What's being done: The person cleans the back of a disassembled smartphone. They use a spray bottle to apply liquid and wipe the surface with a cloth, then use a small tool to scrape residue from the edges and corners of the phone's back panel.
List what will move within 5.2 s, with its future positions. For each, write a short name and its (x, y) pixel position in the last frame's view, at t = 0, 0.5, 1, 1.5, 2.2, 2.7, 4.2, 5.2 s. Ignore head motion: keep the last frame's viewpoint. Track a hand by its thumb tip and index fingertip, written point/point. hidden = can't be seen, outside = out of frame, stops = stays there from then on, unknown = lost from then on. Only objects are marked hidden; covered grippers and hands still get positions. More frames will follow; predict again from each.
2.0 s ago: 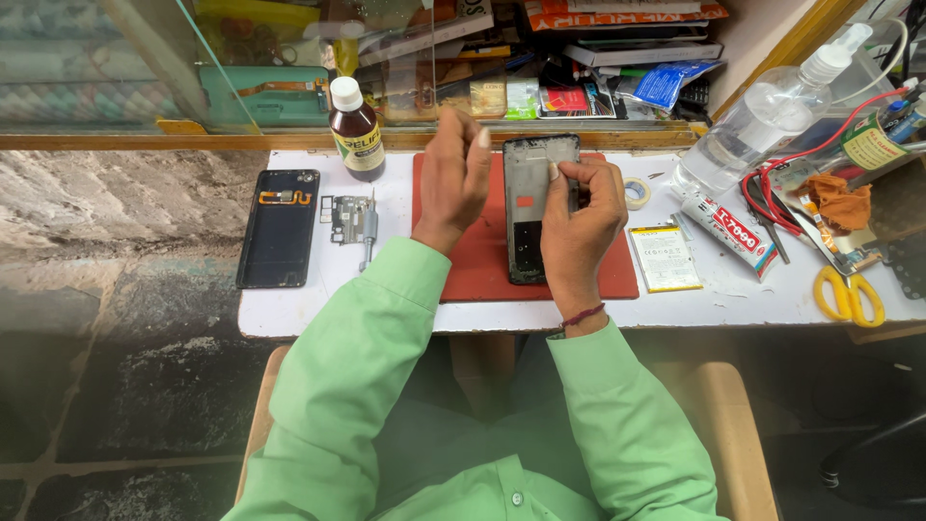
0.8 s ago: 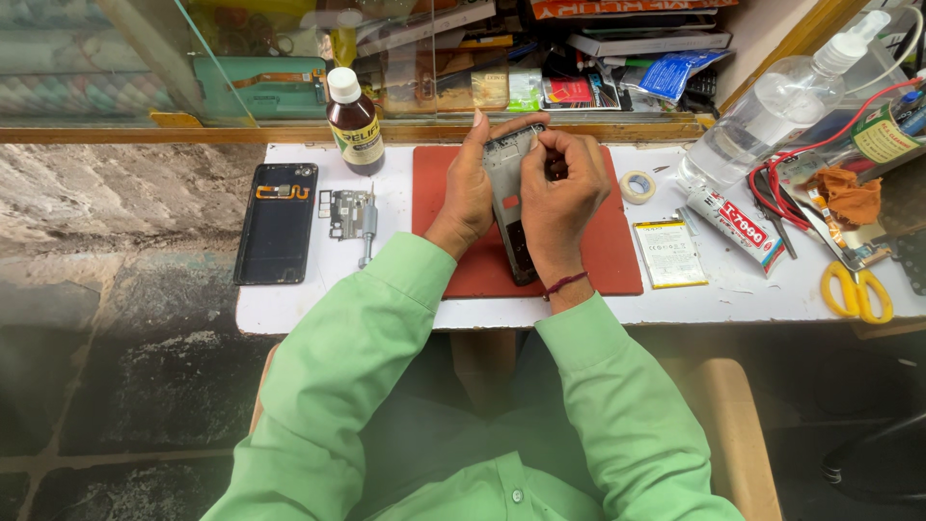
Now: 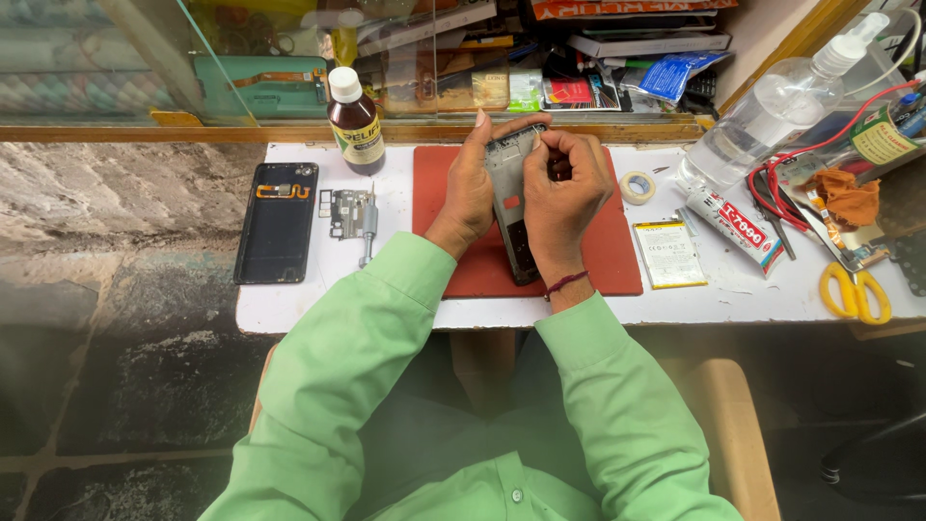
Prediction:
grey and black smartphone frame: (521, 205) (520, 205) (520, 204) (520, 205) (536, 198) (555, 192) (556, 201) (535, 223)
small metal scraper blade: (537, 139) (538, 140) (534, 139) (535, 138) hidden hidden hidden (559, 209)
left hand: (476, 112)/(544, 120) (475, 111)/(543, 120) (474, 113)/(540, 121) (473, 112)/(539, 120) (504, 124)/(537, 114) (515, 146)/(515, 137) (520, 177)/(527, 152) (493, 226)/(497, 190)
right hand: (538, 141)/(540, 141) (536, 140)/(538, 142) (535, 140)/(538, 143) (537, 139)/(540, 140) (568, 166)/(575, 168) (579, 159)/(586, 157) (571, 161)/(580, 156) (563, 211)/(567, 210)

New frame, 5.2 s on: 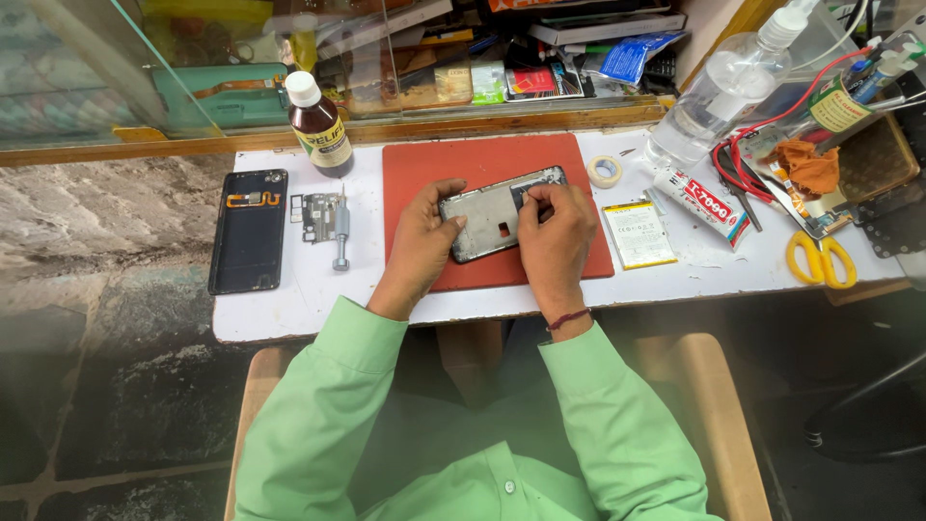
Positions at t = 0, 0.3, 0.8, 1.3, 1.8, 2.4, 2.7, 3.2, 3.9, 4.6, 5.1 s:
small metal scraper blade: (525, 197) (545, 188) (512, 196) (477, 205) (441, 215) (442, 215) (441, 215) (442, 213) (440, 214) (479, 204) (504, 198)
left hand: (463, 219)/(465, 183) (463, 222)/(463, 189) (464, 222)/(469, 195) (460, 223)/(468, 196) (457, 231)/(463, 191) (455, 232)/(466, 197) (457, 232)/(467, 198) (457, 231)/(467, 197) (458, 229)/(467, 199) (459, 230)/(469, 195) (485, 213)/(494, 189)
right hand: (529, 199)/(533, 198) (549, 190)/(552, 189) (480, 213)/(482, 211) (473, 213)/(473, 208) (450, 214)/(449, 208) (449, 214)/(449, 211) (448, 214)/(450, 211) (447, 214)/(450, 210) (447, 214)/(448, 210) (482, 201)/(484, 200) (510, 199)/(511, 197)

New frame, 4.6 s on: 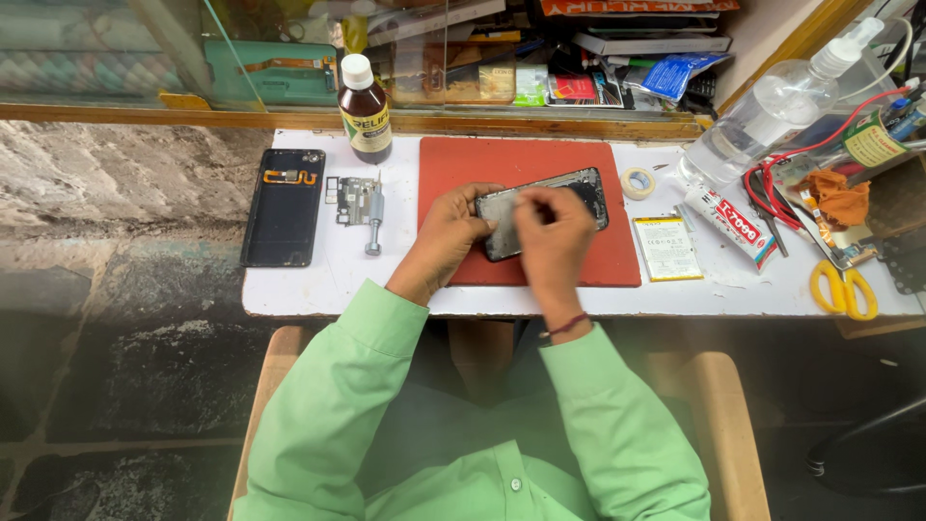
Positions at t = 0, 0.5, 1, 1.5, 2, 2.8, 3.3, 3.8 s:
small metal scraper blade: (519, 198) (543, 194) (517, 199) (516, 199) (528, 194) (579, 186) stops
left hand: (495, 223)/(507, 188) (523, 208)/(532, 185) (508, 211)/(526, 187) stops
right hand: (523, 196)/(525, 194) (550, 196)/(551, 195) (524, 199)/(525, 196) (524, 198)/(525, 195) (533, 195)/(537, 193) (582, 187)/(584, 186) stops

